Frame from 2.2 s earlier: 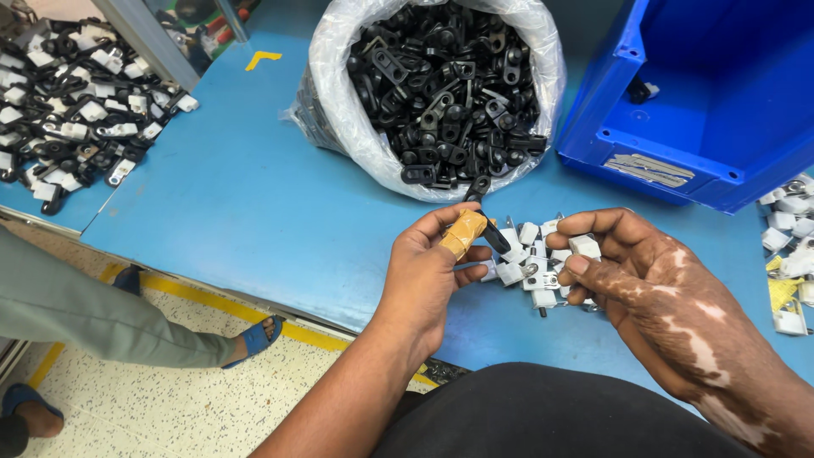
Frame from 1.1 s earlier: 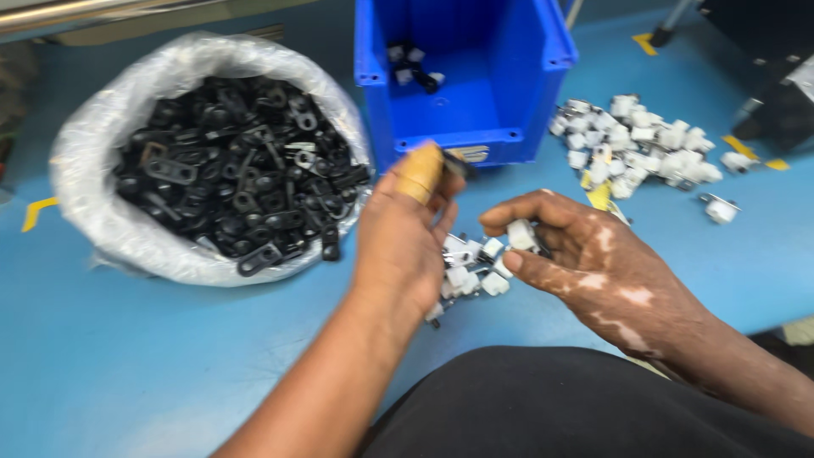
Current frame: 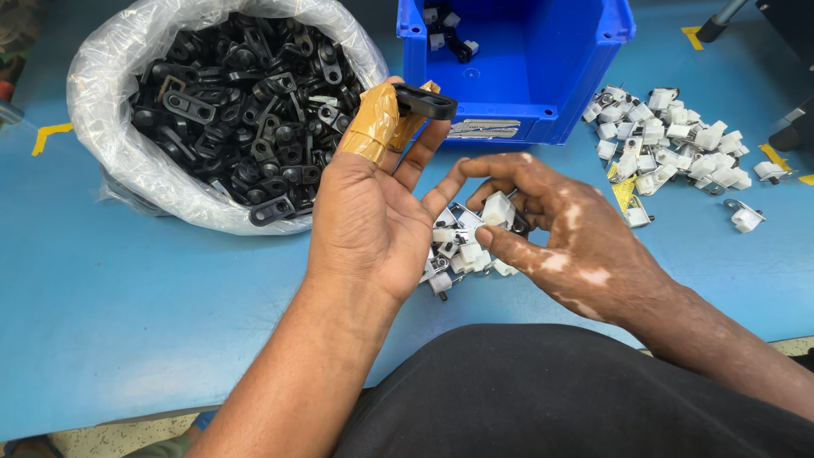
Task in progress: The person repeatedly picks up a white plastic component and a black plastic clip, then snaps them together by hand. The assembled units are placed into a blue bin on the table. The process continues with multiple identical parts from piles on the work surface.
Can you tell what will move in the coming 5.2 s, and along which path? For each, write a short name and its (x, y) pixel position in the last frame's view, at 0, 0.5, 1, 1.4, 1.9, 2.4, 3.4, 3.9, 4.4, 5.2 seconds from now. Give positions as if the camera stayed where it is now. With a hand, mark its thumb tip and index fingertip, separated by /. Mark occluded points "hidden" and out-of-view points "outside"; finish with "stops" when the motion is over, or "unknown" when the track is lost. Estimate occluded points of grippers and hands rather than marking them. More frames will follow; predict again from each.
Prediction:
black plastic clip: (426, 103) (452, 116) (453, 128) (460, 131) (464, 138) (450, 152) (363, 166) (389, 177) (392, 181) (413, 169)
white plastic component with metal tab: (497, 211) (484, 234) (496, 216) (483, 240) (484, 246) (482, 259) (439, 254) (454, 264) (495, 181) (445, 158)
left hand: (383, 113)/(400, 91) (403, 113)/(425, 102) (408, 131)/(422, 118) (418, 149)/(433, 122) (418, 160)/(438, 137) (404, 153)/(428, 150) (327, 195)/(343, 168) (352, 211)/(368, 176) (354, 215)/(368, 178) (384, 169)/(425, 170)
right hand: (473, 239)/(461, 174) (455, 262)/(430, 183) (474, 247)/(462, 161) (453, 265)/(430, 175) (465, 271)/(447, 189) (458, 285)/(437, 200) (427, 285)/(410, 250) (444, 288)/(429, 258) (477, 200)/(463, 168) (451, 174)/(442, 140)

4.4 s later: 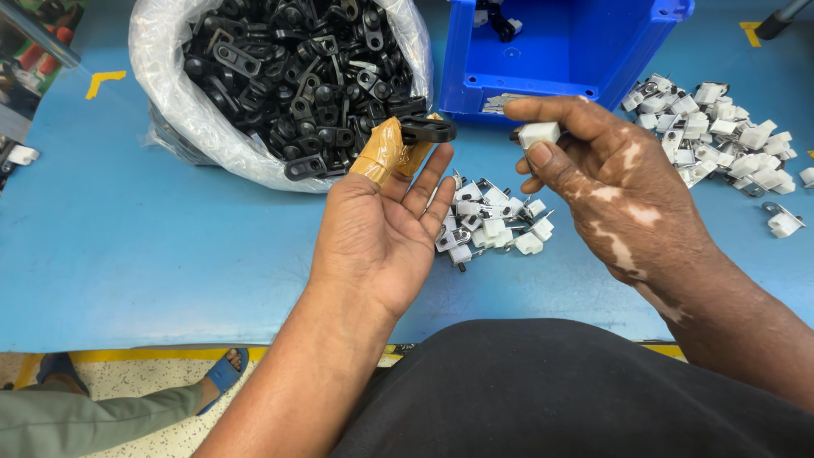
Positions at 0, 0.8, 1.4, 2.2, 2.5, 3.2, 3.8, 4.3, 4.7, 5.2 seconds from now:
black plastic clip: (429, 130) (454, 112) (499, 98) (516, 100) (514, 90) (540, 54) (556, 30) (528, 29) (556, 42) (545, 40)
white plastic component with metal tab: (538, 135) (495, 94) (517, 53) (561, 50) (571, 59) (610, 38) (594, 31) (544, 55) (555, 79) (557, 68)
left hand: (387, 161)/(405, 125) (426, 109)/(467, 117) (491, 96)/(485, 30) (496, 65)/(501, 33) (477, 63)/(479, 53) (484, 48)/(489, 16) (534, 13)/outside (482, 63)/(479, 10) (513, 86)/(514, 20) (483, 80)/outside
right hand: (517, 152)/(505, 121) (499, 112)/(494, 74) (520, 80)/(523, 46) (533, 81)/(590, 25) (538, 88)/(574, 33) (560, 62)/(577, 43) (536, 44)/outside (524, 100)/(579, 36) (509, 125)/(586, 44) (511, 117)/(594, 54)

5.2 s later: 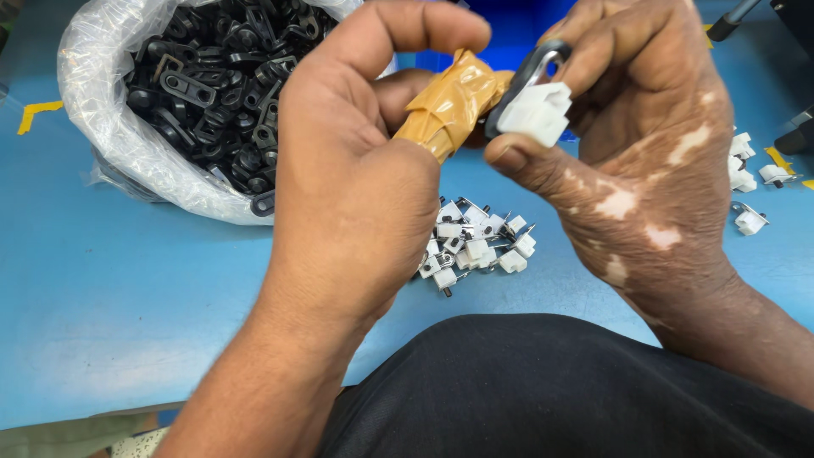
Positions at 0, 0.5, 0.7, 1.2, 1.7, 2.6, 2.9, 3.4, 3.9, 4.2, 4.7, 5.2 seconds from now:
black plastic clip: (521, 84) (538, 89) (521, 99) (501, 127) outside hidden hidden hidden hidden hidden hidden hidden
white plastic component with metal tab: (535, 112) (549, 112) (538, 115) (488, 119) outside hidden hidden hidden hidden hidden hidden hidden
black plastic clip: (265, 204) (265, 204) (265, 204) (265, 204) (339, 218) (405, 231) (414, 219) (446, 185) (464, 149) (450, 150) (460, 166) (491, 141)
white plastic component with metal tab: hidden hidden hidden hidden (480, 206) (484, 211) (497, 166) (491, 148) (498, 133) (498, 136) (499, 145) (509, 108)
left hand: (460, 123)/(481, 27) (507, 109)/(509, 71) (477, 120)/(507, 102) (438, 123)/(472, 101) (347, 186)/(319, 146) (397, 220)/(406, 203) (403, 211)/(406, 193) (419, 177)/(436, 161) (417, 149)/(450, 160) (414, 145)/(456, 163) (430, 153)/(467, 160) (480, 161)/(488, 79)
right hand: (492, 164)/(572, 96) (505, 151)/(583, 93) (510, 157)/(568, 78) (513, 148)/(506, 92) (590, 73)/(620, 19) (485, 206)/(486, 195) (509, 168)/(496, 162) (475, 171)/(476, 152) (493, 159)/(496, 118) (503, 159)/(503, 115) (505, 169)/(500, 130) (496, 123)/(502, 104)

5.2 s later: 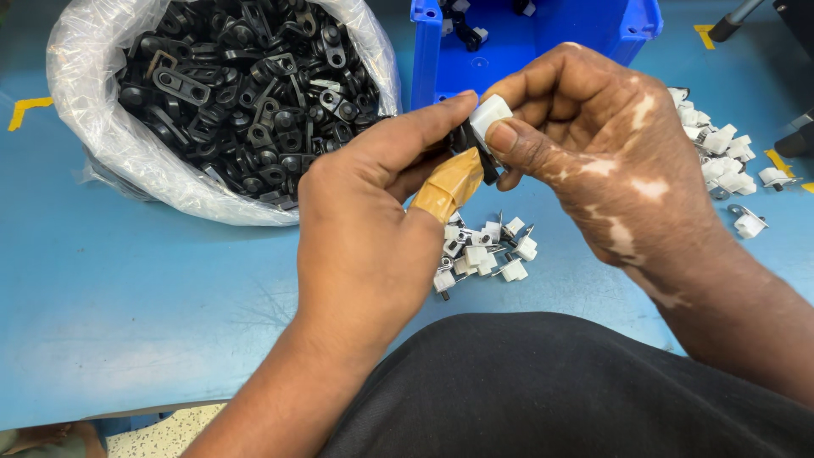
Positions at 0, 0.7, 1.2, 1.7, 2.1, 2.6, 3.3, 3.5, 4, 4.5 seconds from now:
black plastic clip: (476, 149) (487, 165) (473, 185) (484, 193) (487, 143) (469, 172) (453, 171) (440, 168) (472, 134) (510, 94)
white plastic component with metal tab: (491, 118) (500, 111) (487, 141) (496, 150) (511, 105) (500, 127) (504, 142) (489, 138) (568, 71) (524, 117)
left hand: (468, 166)/(475, 86) (452, 132)/(470, 100) (439, 151)/(463, 147) (455, 175)/(477, 133) (481, 149)/(484, 82) (469, 124)/(450, 99) (446, 152)/(436, 110) (446, 126)/(422, 99) (486, 78)/(455, 23) (484, 76)/(476, 30)
right hand: (484, 129)/(490, 110) (504, 135)/(509, 90) (492, 163)/(494, 123) (497, 172)/(494, 137) (507, 132)/(502, 89) (484, 168)/(521, 100) (505, 166)/(559, 110) (499, 144)/(532, 102) (519, 87)/(542, 65) (501, 158)/(552, 98)

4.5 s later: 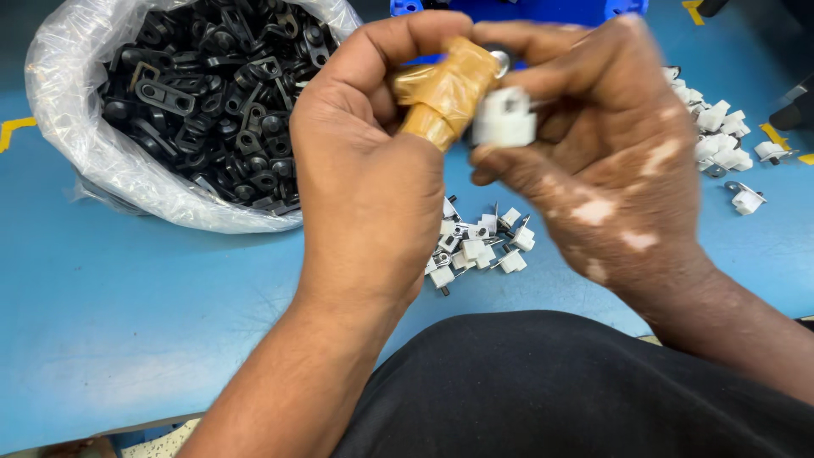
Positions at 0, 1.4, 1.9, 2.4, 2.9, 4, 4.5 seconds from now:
black plastic clip: hidden (348, 199) (386, 188) (475, 167) (464, 161) (469, 162) (472, 140)
white plastic component with metal tab: (523, 238) (523, 238) (520, 190) (503, 122) (486, 134) (491, 114) (499, 110)
left hand: (467, 68)/(457, 18) (350, 207)/(350, 186) (376, 174)/(375, 164) (441, 155)/(471, 143) (430, 158)/(462, 150) (442, 143)/(443, 98) (438, 102)/(446, 95)
right hand: (489, 155)/(541, 89) (528, 171)/(523, 151) (522, 186)/(519, 180) (510, 130)/(513, 84) (493, 155)/(489, 115) (465, 147)/(507, 64) (479, 131)/(527, 80)

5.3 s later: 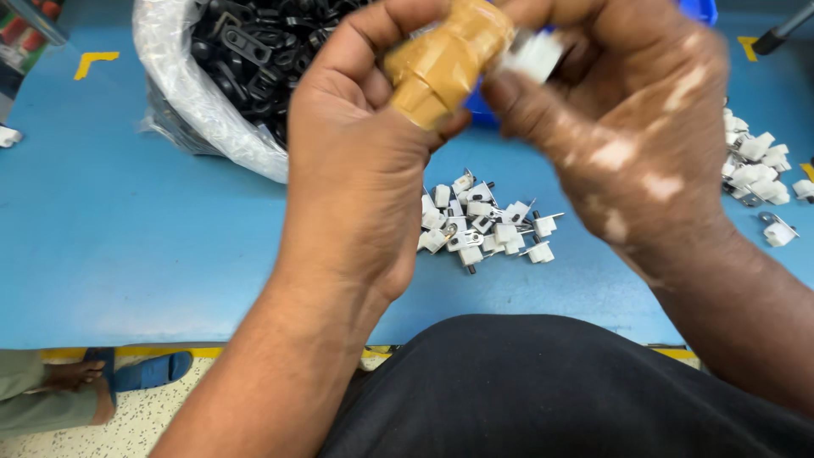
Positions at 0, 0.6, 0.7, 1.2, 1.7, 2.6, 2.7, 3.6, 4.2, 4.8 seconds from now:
black plastic clip: (512, 80) (458, 50) (490, 33) (575, 181) hidden hidden hidden hidden hidden hidden
white plastic component with metal tab: (534, 56) (465, 83) (488, 90) (624, 174) hidden hidden hidden hidden hidden hidden
black plastic clip: hidden hidden hidden hidden hidden (494, 167) (495, 172) (608, 164) (690, 152) (629, 137)
white plastic component with metal tab: (544, 225) (544, 225) (544, 225) (544, 225) (544, 225) (568, 235) (578, 228) (666, 165) (709, 142) (655, 120)
left hand: (458, 66)/(439, 5) (418, 74)/(414, 16) (452, 74)/(443, 16) (485, 205)/(516, 149) (406, 121)/(411, 95) (473, 158)/(484, 142) (476, 166)/(488, 142) (594, 175)/(616, 174) (645, 169)/(675, 109) (616, 115)/(629, 85)
right hand: (501, 74)/(522, 58) (447, 114)/(503, 37) (452, 126)/(519, 40) (570, 165)/(562, 110) (561, 236)/(558, 189) (578, 248)/(564, 234) (582, 234)/(571, 217) (686, 183)/(694, 148) (708, 167)/(735, 130) (649, 126)/(692, 97)

